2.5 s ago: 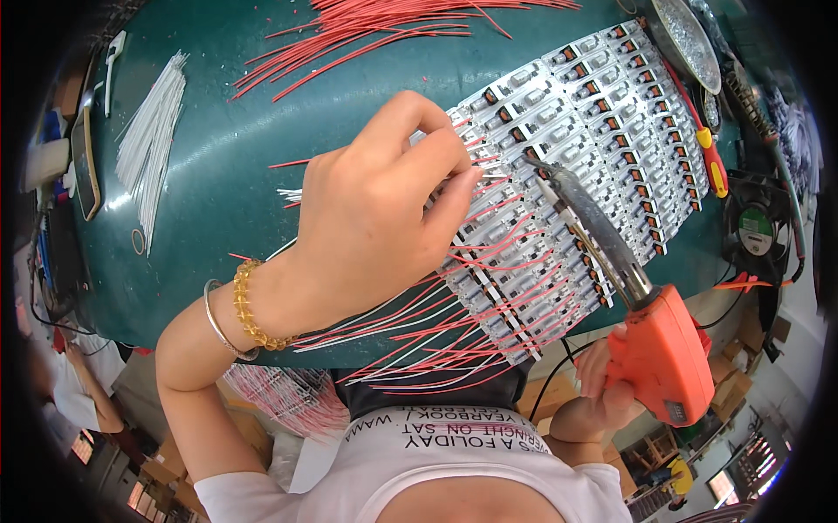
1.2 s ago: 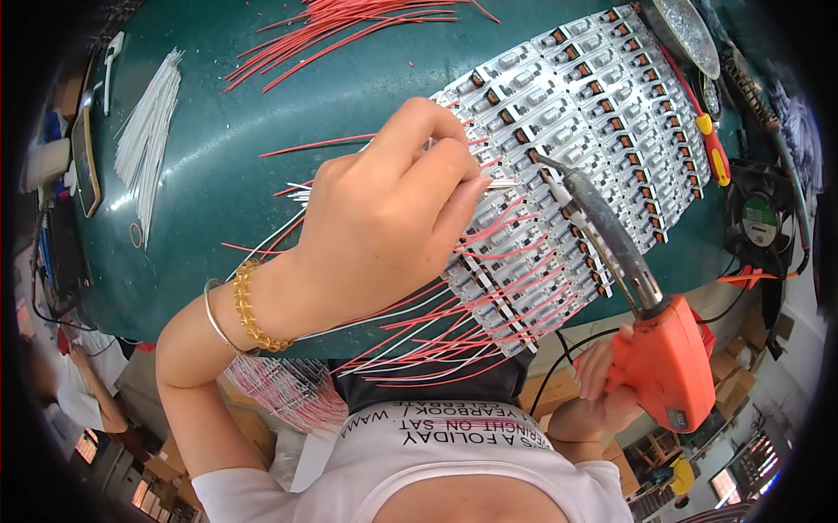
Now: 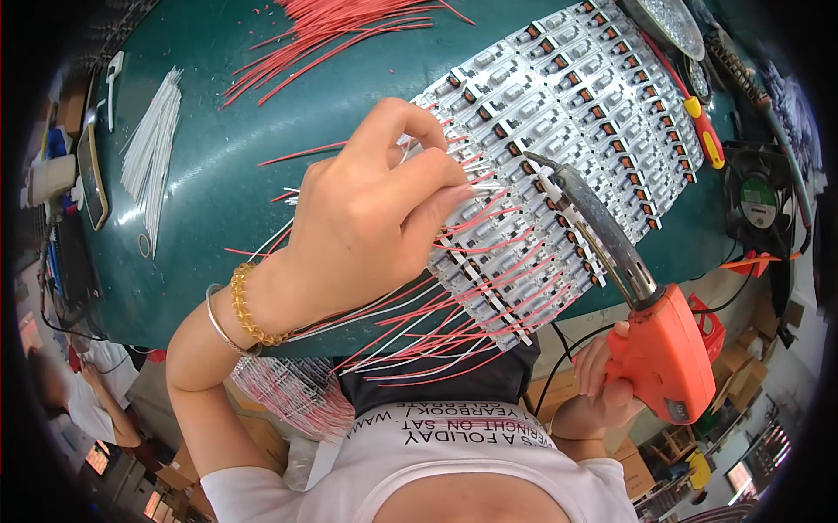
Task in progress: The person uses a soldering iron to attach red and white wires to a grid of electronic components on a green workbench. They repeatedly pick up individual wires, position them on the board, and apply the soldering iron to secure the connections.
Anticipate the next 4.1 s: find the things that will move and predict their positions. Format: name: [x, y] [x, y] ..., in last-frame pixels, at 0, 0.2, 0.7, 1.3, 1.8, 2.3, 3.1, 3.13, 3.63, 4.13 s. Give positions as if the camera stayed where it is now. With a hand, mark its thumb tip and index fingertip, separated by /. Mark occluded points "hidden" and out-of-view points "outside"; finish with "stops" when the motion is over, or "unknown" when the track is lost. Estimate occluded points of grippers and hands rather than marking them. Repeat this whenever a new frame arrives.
orange soldering gun: [659, 327] [659, 329] [662, 326] [662, 323] [668, 322] [670, 316] [639, 334] [639, 334] [647, 343] [652, 353]
small bunch of white wires: [397, 194] [394, 183] [416, 180] [388, 183] [409, 182] [385, 185] [398, 195] [399, 195] [399, 202] [401, 208]
left hand: [446, 187]/[456, 176] [443, 181]/[453, 171] [447, 167]/[447, 163] [437, 181]/[443, 167] [452, 171]/[457, 164] [438, 176]/[452, 170] [467, 200]/[467, 203] [467, 200]/[467, 203] [470, 198]/[465, 206] [469, 224]/[472, 226]
right hand: [634, 367]/[621, 318] [626, 394]/[621, 312] [623, 402]/[622, 309] [624, 398]/[620, 308] [629, 394]/[624, 305] [633, 390]/[626, 304] [612, 404]/[608, 327] [612, 401]/[609, 328] [602, 413]/[601, 329] [610, 420]/[605, 329]

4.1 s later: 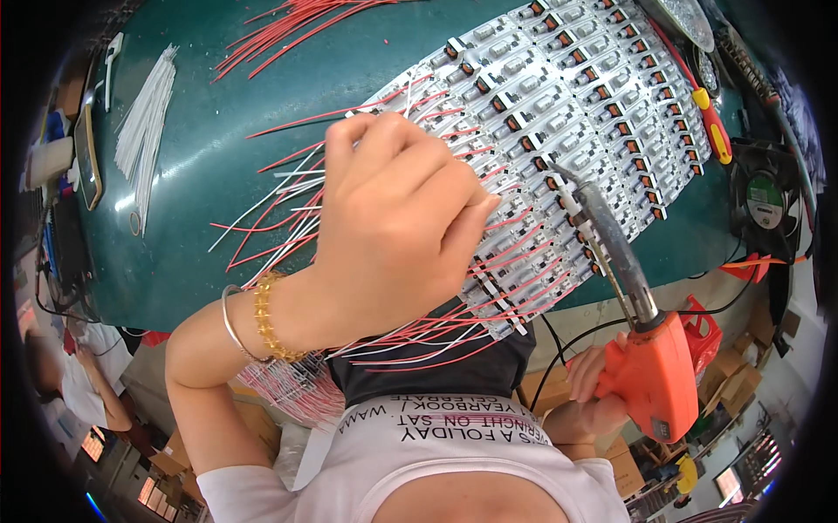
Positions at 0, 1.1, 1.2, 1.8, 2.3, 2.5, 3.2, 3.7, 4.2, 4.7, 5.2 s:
orange soldering gun: [653, 350] [643, 359] [643, 359] [645, 361] [671, 332] [668, 326] [650, 375] [622, 366] [645, 375] [629, 376] [642, 380]
small bunch of white wires: [393, 183] [407, 199] [409, 199] [412, 198] hidden hidden hidden hidden hidden hidden hidden
small bunch of white wires: hidden hidden hidden hidden hidden [160, 102] [456, 275] [456, 268] [442, 275] [466, 276] [462, 281]
left hand: [465, 203]/[468, 204] [479, 210]/[479, 213] [480, 210]/[481, 214] [488, 208]/[477, 220] [197, 82]/[185, 70] [167, 99]/[163, 97] [470, 260]/[464, 270] [478, 250]/[468, 263] [469, 241]/[464, 255] [488, 253]/[490, 266] [488, 250]/[488, 264]
right hand: [607, 420]/[606, 323] [603, 425]/[596, 347] [603, 422]/[591, 362] [597, 422]/[608, 330] [634, 387]/[637, 313] [631, 382]/[634, 310] [600, 429]/[612, 342] [583, 393]/[568, 396] [596, 433]/[606, 353] [581, 397]/[578, 403] [600, 434]/[609, 359]

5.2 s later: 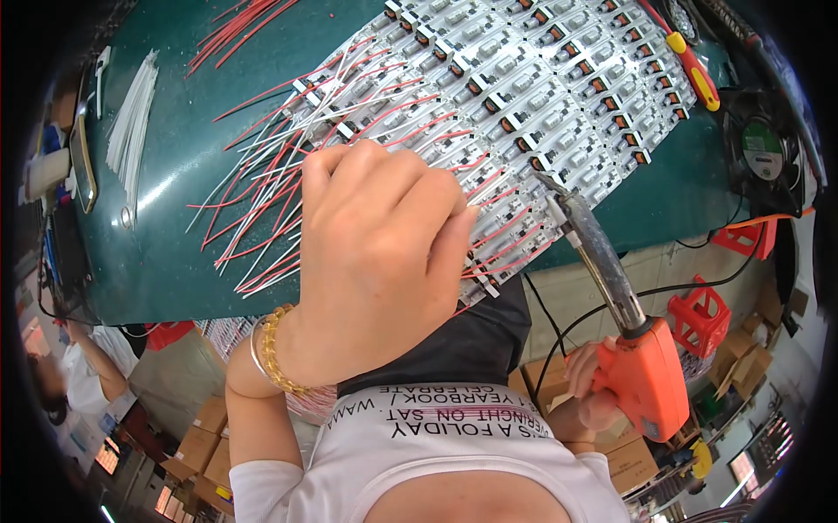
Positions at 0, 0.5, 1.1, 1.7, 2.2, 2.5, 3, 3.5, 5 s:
orange soldering gun: [644, 354] [636, 361] [657, 373] [630, 372] [660, 376] [670, 334] [662, 318] [671, 314] [630, 373]
small bunch of white wires: [419, 239] [433, 244] [445, 238] [434, 259] [419, 268] hidden hidden hidden hidden
small bunch of white wires: hidden hidden hidden hidden hidden hidden [145, 112] [125, 86] [441, 271]
left hand: [447, 206]/[444, 219] [475, 220]/[473, 232] [482, 222]/[482, 225] [481, 240]/[482, 257] [492, 241]/[486, 248] [202, 117]/[191, 109] [142, 103]/[140, 106] [114, 89]/[106, 96] [491, 246]/[491, 257]
right hand: [599, 417]/[606, 333] [596, 420]/[583, 389] [614, 434]/[619, 342] [585, 426]/[581, 395] [609, 431]/[620, 340] [632, 388]/[634, 308] [621, 375]/[625, 300] [628, 369]/[629, 293] [591, 413]/[581, 394]

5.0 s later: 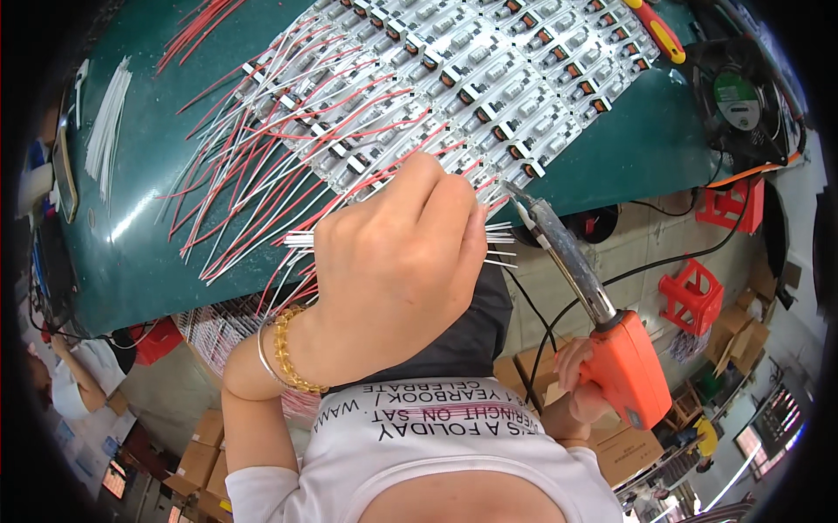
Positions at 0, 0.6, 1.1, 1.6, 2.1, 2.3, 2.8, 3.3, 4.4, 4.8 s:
orange soldering gun: [622, 345] [642, 347] [703, 221] [670, 87] [622, 164] [583, 139] [569, 141] [603, 152] [602, 171] [602, 194]
white circuit board panel: [449, 86] [449, 86] [449, 86] [431, 76] [385, 135] stops
small bunch of white wires: [399, 241] [402, 240] [368, 276] [327, 51] [256, 65] [271, 72] [268, 74] [262, 68] [269, 85] [276, 97]
left hand: [451, 212]/[450, 221] [458, 212]/[457, 214] [393, 267]/[375, 257] [357, 28]/[351, 38] [290, 36]/[277, 44] [303, 41]/[289, 50] [299, 43]/[283, 51] [297, 42]/[284, 44] [313, 56]/[296, 56] [318, 72]/[304, 67]
right hand: [583, 390]/[571, 373] [598, 411]/[597, 312] [665, 300]/[625, 182] [673, 179]/[587, 113] [545, 293]/[558, 180] [523, 260]/[535, 179] [518, 261]/[534, 186] [554, 283]/[551, 178] [561, 298]/[559, 192] [554, 308]/[561, 205]

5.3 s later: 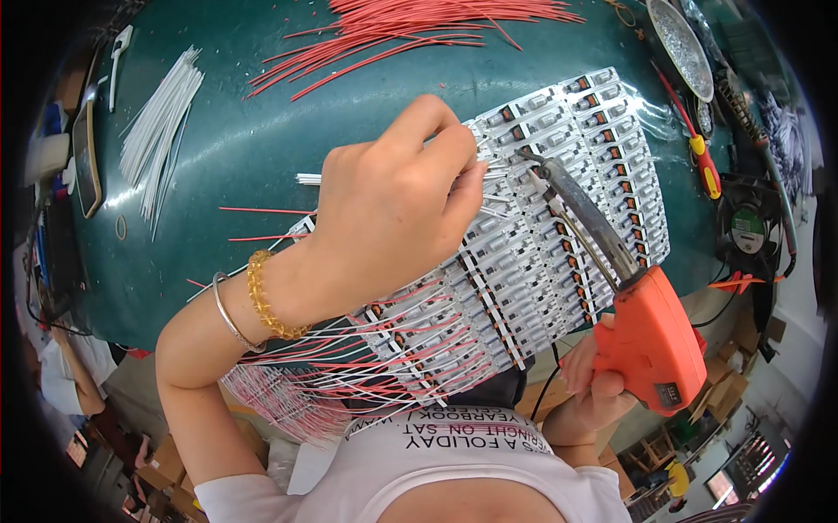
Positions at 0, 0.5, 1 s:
orange soldering gun: [647, 311] [652, 328] [635, 326]
small bunch of white wires: [406, 183] [423, 200] [420, 199]
left hand: [463, 169]/[453, 167] [469, 190]/[467, 180] [465, 185]/[459, 183]
right hand: [613, 390]/[610, 306] [619, 401]/[607, 314] [602, 401]/[601, 329]

